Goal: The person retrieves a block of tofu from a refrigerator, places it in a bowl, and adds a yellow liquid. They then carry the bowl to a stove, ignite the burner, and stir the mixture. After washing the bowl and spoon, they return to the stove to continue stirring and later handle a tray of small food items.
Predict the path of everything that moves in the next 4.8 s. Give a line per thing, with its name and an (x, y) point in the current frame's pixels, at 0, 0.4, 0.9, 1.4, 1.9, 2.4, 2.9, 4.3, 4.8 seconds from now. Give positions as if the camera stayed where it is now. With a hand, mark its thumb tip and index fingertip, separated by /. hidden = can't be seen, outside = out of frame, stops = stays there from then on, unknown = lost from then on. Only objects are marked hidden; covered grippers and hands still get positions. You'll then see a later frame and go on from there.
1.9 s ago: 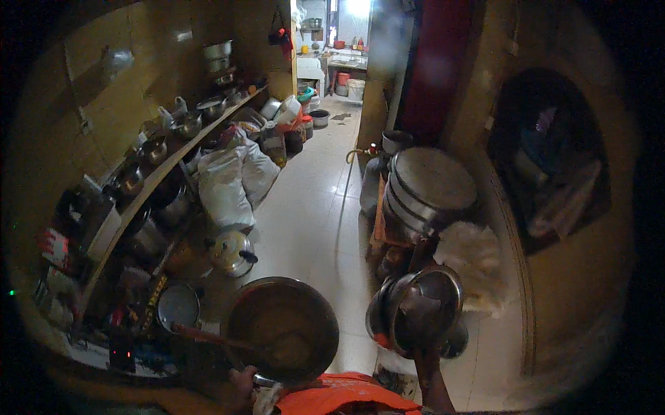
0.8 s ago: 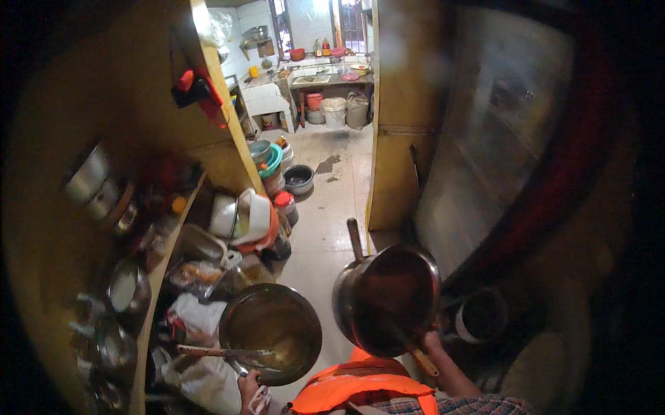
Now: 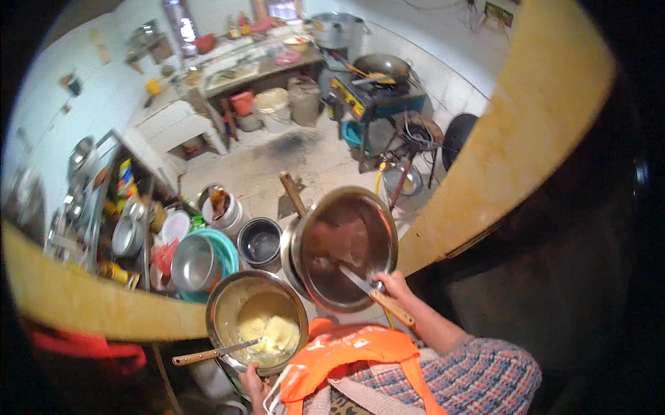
steel bowl of yellow mixture: (257, 322) (227, 178) (198, 140) (178, 126) (204, 137) (232, 172) (271, 153) (331, 122) (317, 117)
wooden-handled steel ladle: (229, 350) (200, 183) (182, 140) (163, 126) (185, 142) (223, 189) (303, 158) (345, 112) (325, 102)
stacked steel bowl and saucepan with ladle: (343, 249) (318, 148) (265, 90) (235, 69) (218, 66) stops
clear plastic cup: (351, 242) (328, 146) (252, 72) (202, 49) hidden hidden hidden hidden hidden
left hand: (253, 364)/(253, 365) (215, 233)/(215, 236) (200, 180)/(198, 184) (201, 146)/(205, 149) (236, 144)/(237, 144) (269, 162)/(270, 162) (280, 133)/(280, 134) (299, 118)/(298, 119) (278, 127)/(279, 128)
right hand: (375, 276)/(375, 280) (340, 169)/(341, 174) (275, 96)/(277, 101) (229, 74)/(231, 80) (210, 101)/(213, 103) (146, 175)/(148, 180) (86, 305)/(84, 305) (394, 215)/(385, 222) (389, 212)/(385, 217)

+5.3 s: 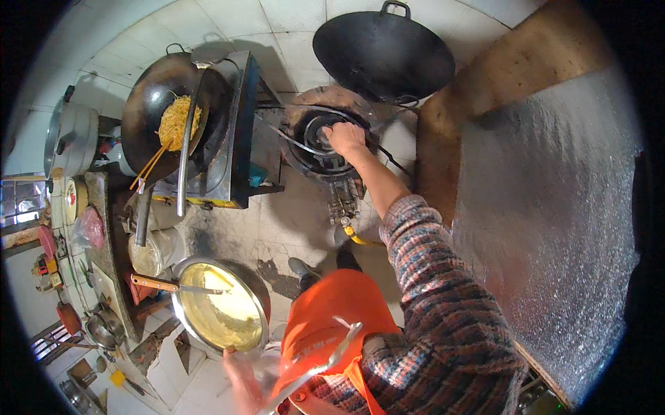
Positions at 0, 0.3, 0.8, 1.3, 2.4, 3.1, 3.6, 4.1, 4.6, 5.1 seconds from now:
steel bowl of yellow mixture: (220, 305) (225, 284) (271, 173) (325, 119) hidden (310, 121) stops
wooden-handled steel ladle: (187, 288) (193, 264) (240, 147) (306, 93) hidden (253, 140) (294, 100) (315, 111) (355, 123) (346, 122)
left hand: (231, 344)/(235, 338) (234, 334)/(240, 329) (246, 227)/(241, 225) (302, 152)/(303, 157) (252, 413)/(245, 409) (301, 352)/(307, 348) (296, 354)/(298, 352) (298, 338)/(300, 334) (289, 323)/(291, 319) (291, 326)/(293, 323)
right hand: (326, 129)/(337, 130) (330, 135)/(338, 134) (390, 228)/(392, 239) (404, 281)/(402, 287) (274, 315)/(279, 309) (302, 303)/(308, 295) (253, 64)/(252, 55) (319, 81)/(317, 68) (411, 153)/(391, 128) (379, 137)/(374, 127)

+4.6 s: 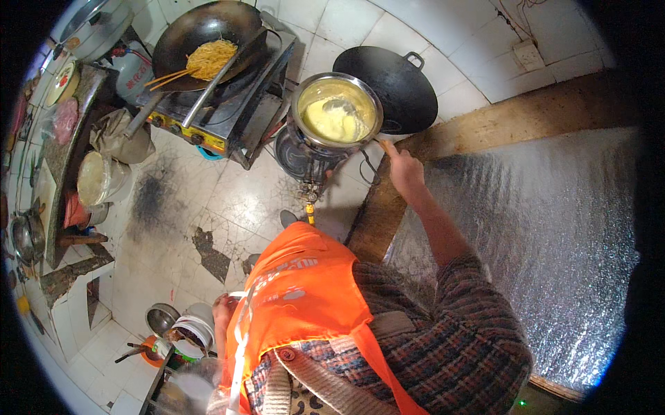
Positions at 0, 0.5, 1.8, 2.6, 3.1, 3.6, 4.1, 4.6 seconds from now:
wooden-handled steel ladle: (366, 128) (360, 124) (358, 132) (353, 126) (353, 128) (354, 126) (367, 126) (353, 138)
left hand: (226, 295)/(228, 293) (225, 301)/(227, 299) (228, 305)/(231, 303) (230, 304)/(232, 304) (311, 170)/(311, 176) (303, 137)/(297, 136) (296, 124)/(287, 121) (231, 218)/(227, 215)
right hand: (396, 162)/(389, 141) (378, 144)/(375, 137) (382, 138)/(380, 133) (378, 147)/(371, 135) (371, 163)/(372, 145) (364, 163)/(367, 146) (380, 164)/(382, 146) (374, 158)/(369, 146)

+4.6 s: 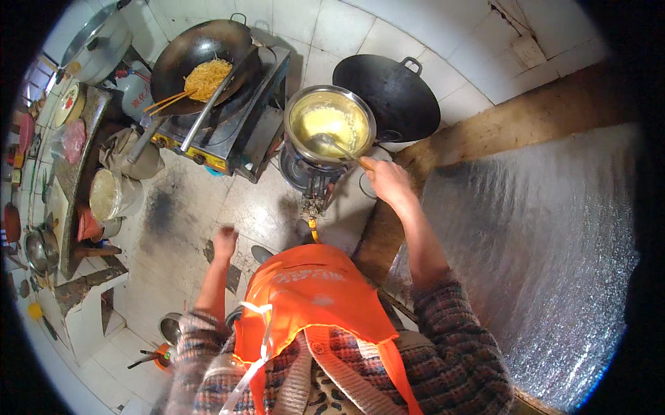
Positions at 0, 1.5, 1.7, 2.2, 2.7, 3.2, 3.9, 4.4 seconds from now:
wooden-handled steel ladle: (348, 154) (357, 155) (358, 129) (346, 150) (350, 137) (352, 138) (340, 158) hidden
left hand: (236, 233)/(233, 230) (225, 289)/(226, 286) (227, 290)/(228, 287) (224, 288)/(224, 284) (220, 288)/(221, 284) (222, 288)/(223, 285) (230, 303)/(234, 307) (225, 317)/(230, 314)
right hand: (370, 173)/(366, 161) (374, 168)/(367, 156) (371, 155)/(369, 146) (360, 168)/(356, 157) (364, 161)/(360, 146) (364, 163)/(364, 154) (262, 206)/(259, 198) (198, 254)/(199, 248)

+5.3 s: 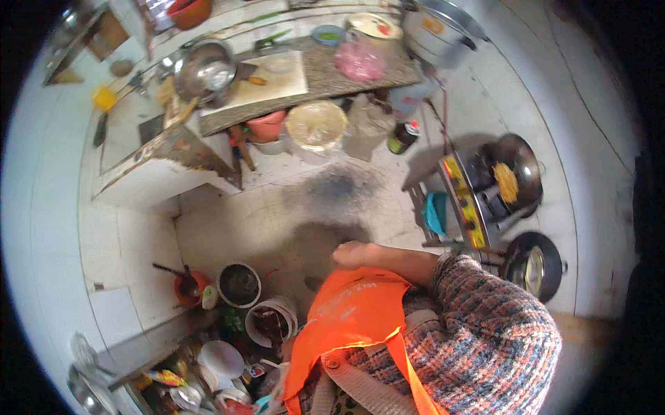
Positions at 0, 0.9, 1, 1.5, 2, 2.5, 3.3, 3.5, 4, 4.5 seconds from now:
clear plastic cup: (217, 76) (217, 76) (217, 76) (221, 82) (160, 92) (154, 123) (166, 113) (168, 114) (146, 131) (146, 110)
left hand: (299, 337)/(296, 339) (279, 312)/(280, 312) (271, 310)/(272, 309) (174, 217)/(177, 217) (140, 119)/(145, 116) (147, 127)/(151, 131) (160, 119)/(164, 122) (161, 119)/(167, 124) (149, 135)/(156, 134) (145, 107)/(153, 110)
right hand: (341, 265)/(341, 261) (280, 158)/(280, 156) (248, 129)/(250, 127) (222, 73)/(224, 72) (168, 77)/(171, 78) (144, 95)/(149, 90) (150, 95)/(152, 89) (150, 97)/(155, 92) (144, 113)/(146, 113) (186, 148)/(190, 143)

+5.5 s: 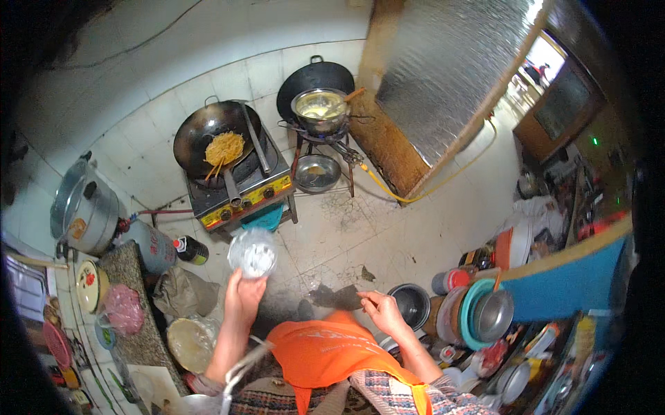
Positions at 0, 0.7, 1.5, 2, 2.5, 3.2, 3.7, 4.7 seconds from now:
wooden-handled steel ladle: (341, 102) (341, 102) hidden hidden hidden (356, 104) (347, 107) (340, 96)
clear plastic cup: (253, 253) (329, 130) (310, 103) (308, 98) (312, 95) (342, 121) (349, 125) (334, 116)
left hand: (241, 271)/(253, 264) (328, 133)/(328, 141) (323, 103)/(305, 114) (319, 103)/(302, 103) (322, 99)/(302, 99) (338, 123)/(342, 133) (348, 126)/(348, 139) (339, 119)/(328, 122)
right hand: (364, 302)/(361, 296) (356, 94)/(350, 88) (360, 99)/(357, 91) (368, 97)/(368, 92) (374, 98)/(375, 95) (386, 98)/(378, 95) (370, 109)/(360, 104) (368, 104)/(362, 97)

